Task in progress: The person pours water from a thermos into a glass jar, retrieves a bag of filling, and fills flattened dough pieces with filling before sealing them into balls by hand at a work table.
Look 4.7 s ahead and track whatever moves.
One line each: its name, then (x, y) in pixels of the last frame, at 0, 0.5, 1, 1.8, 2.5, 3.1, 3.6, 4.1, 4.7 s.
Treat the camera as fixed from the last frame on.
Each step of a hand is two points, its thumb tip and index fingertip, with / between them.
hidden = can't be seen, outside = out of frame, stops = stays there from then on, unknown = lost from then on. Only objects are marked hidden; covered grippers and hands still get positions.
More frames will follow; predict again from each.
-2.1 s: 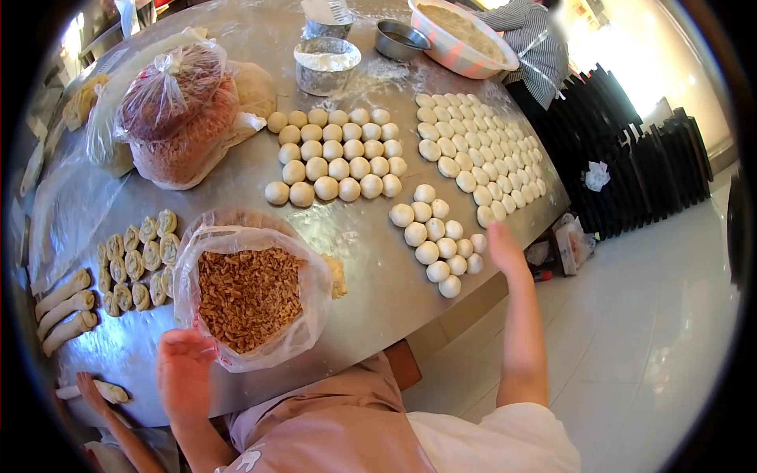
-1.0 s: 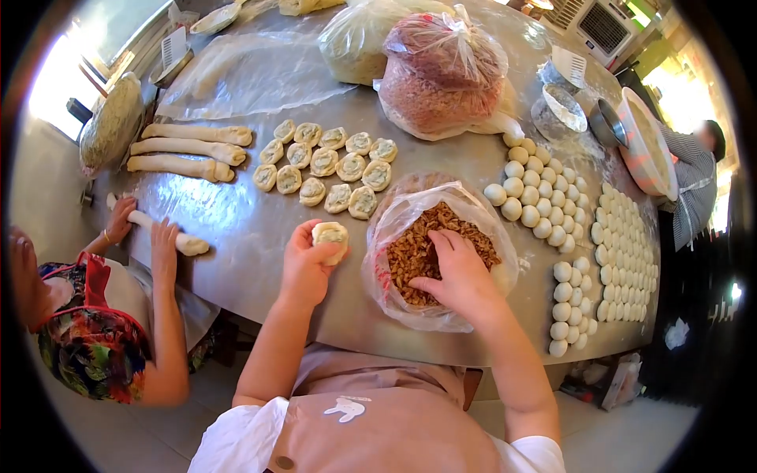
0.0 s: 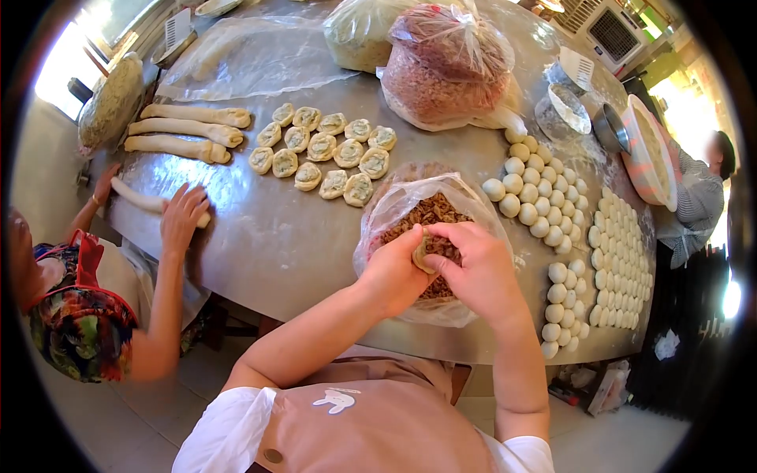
dough piece shaped into a filled ball: (425, 253) (427, 240) (438, 251) (438, 256) (453, 266) (460, 273) (459, 272) (457, 271) (445, 290)
left hand: (418, 224)/(442, 222) (433, 229)/(441, 224) (439, 232)/(455, 231) (448, 259)/(463, 243) (450, 263)/(471, 240) (466, 329)/(462, 235) (454, 338)/(475, 265) (452, 297)/(465, 259) (444, 299)/(452, 285)
right hand: (439, 254)/(440, 230) (446, 251)/(450, 225) (419, 286)/(464, 220) (451, 254)/(448, 246) (442, 268)/(446, 221) (442, 266)/(490, 206) (462, 223)/(494, 192) (447, 276)/(469, 221) (441, 289)/(450, 281)

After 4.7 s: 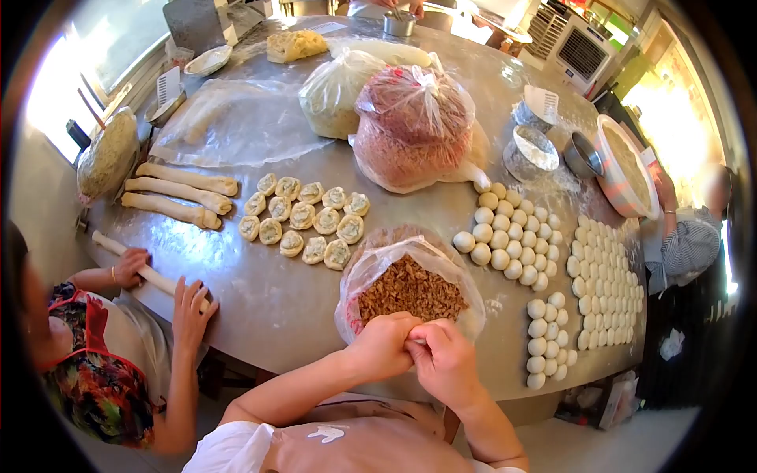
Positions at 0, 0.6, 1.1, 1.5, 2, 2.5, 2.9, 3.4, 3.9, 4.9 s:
dough piece shaped into a filled ball: (415, 342) (402, 346) (391, 325) (381, 334) (396, 329) (581, 342) (573, 340) stops
dough piece shaped into a filled ball: (250, 227) (250, 227) (250, 227) (250, 227) (250, 227) (250, 227) (250, 227) (250, 227) (250, 227) (247, 254)
left hand: (416, 349)/(422, 336) (403, 304)/(403, 341) (361, 267)/(377, 313) (387, 321)/(425, 298) (410, 333)/(428, 298) (436, 317)/(443, 294) (446, 340)/(452, 328) (370, 316)/(386, 302) (253, 255)/(231, 250) (240, 244)/(248, 234)
right hand: (410, 341)/(415, 334) (483, 322)/(488, 314) (450, 334)/(468, 305) (410, 328)/(386, 318) (418, 329)/(395, 318) (592, 335)/(582, 338) (575, 328)/(574, 339) (615, 336)/(605, 332) (433, 334)/(438, 318) (371, 319)/(381, 283)

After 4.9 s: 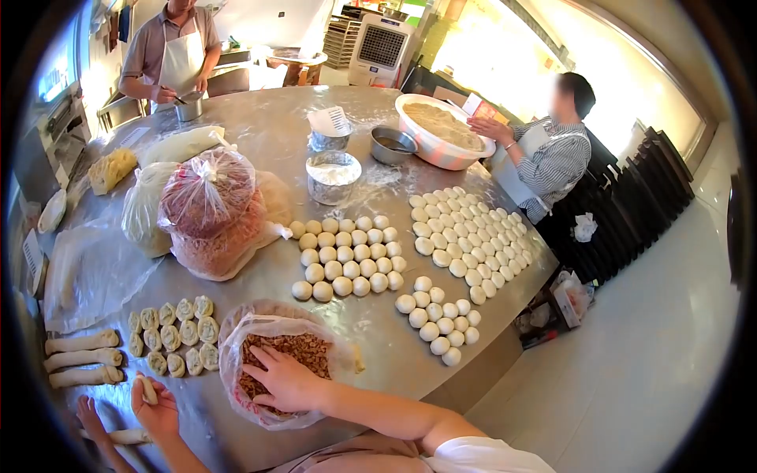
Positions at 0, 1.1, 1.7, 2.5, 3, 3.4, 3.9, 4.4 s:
dough piece shaped into a filled ball: (147, 389) (270, 390) (273, 380) (271, 374) (262, 377) (268, 385) (270, 382) (286, 382)
pinch of brown filling: hidden (291, 369) (273, 373) (267, 376) (263, 378) hidden hidden hidden
left hand: (137, 383)/(138, 373) (278, 391)/(274, 371) (259, 367)/(273, 356) (268, 366)/(274, 354) (251, 369)/(261, 356) (274, 382)/(277, 368) (279, 378)/(283, 358) (274, 381)/(274, 362)
right hand: (259, 395)/(247, 364) (294, 377)/(292, 377) (279, 380)/(266, 362) (281, 372)/(278, 364) (277, 378)/(274, 348) (263, 412)/(259, 370) (268, 377)/(262, 370) (299, 352)/(270, 338)

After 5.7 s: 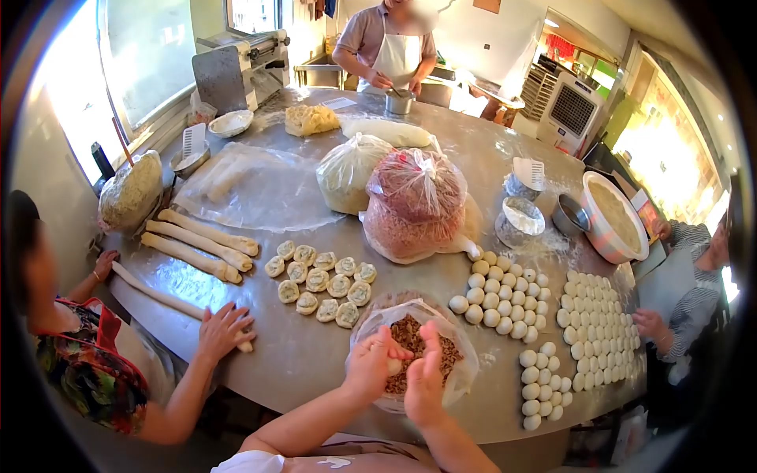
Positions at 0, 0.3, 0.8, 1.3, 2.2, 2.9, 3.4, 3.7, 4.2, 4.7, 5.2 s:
dough piece shaped into a filled ball: (393, 365) (405, 357) (404, 363) (401, 375) (564, 365) stops
flattened dough piece: (287, 291) (287, 291) (287, 291) (287, 291) (287, 291) (287, 291) (287, 291) (289, 290) (319, 332) (404, 362) (401, 354)
pinch of brown filling: hidden hidden hidden hidden hidden hidden hidden hidden hidden (430, 347) (416, 355)
left hand: (381, 328)/(395, 352) (385, 337)/(393, 304) (391, 326)/(419, 338) (408, 366)/(425, 350) (418, 359)/(427, 345) (370, 355)/(388, 348) (278, 310)/(256, 304) (295, 291)/(279, 289) (313, 320)/(325, 313) (398, 344)/(411, 345) (404, 343)/(418, 341)
right hand: (421, 365)/(429, 326) (421, 357)/(412, 343) (427, 359)/(401, 355) (418, 366)/(394, 372) (573, 358)/(568, 358) (606, 353)/(594, 354) (433, 378)/(435, 366) (388, 363)/(400, 336) (405, 378)/(409, 356) (422, 354)/(424, 342) (412, 360)/(411, 342)

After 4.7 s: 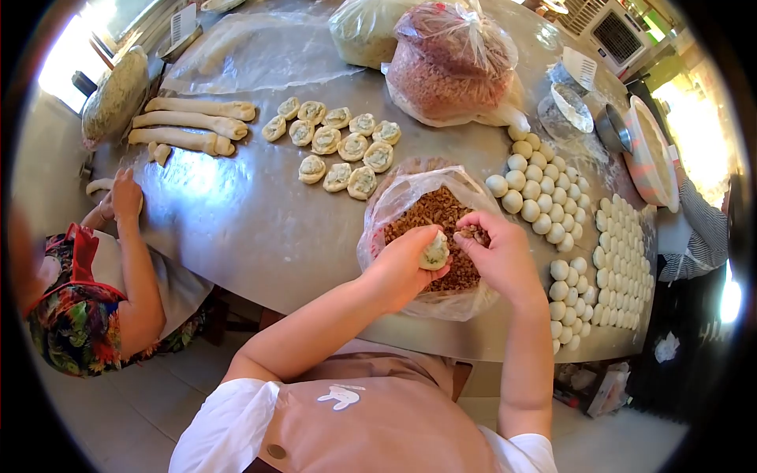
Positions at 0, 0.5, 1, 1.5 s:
pinch of brown filling: (470, 234) (451, 243) (435, 246) hidden
left hand: (428, 225)/(444, 228) (437, 225)/(452, 224) (433, 224)/(445, 220) (451, 251)/(460, 242)
right hand: (459, 243)/(462, 227) (447, 250)/(447, 224) (452, 259)/(468, 221) (430, 278)/(450, 233)

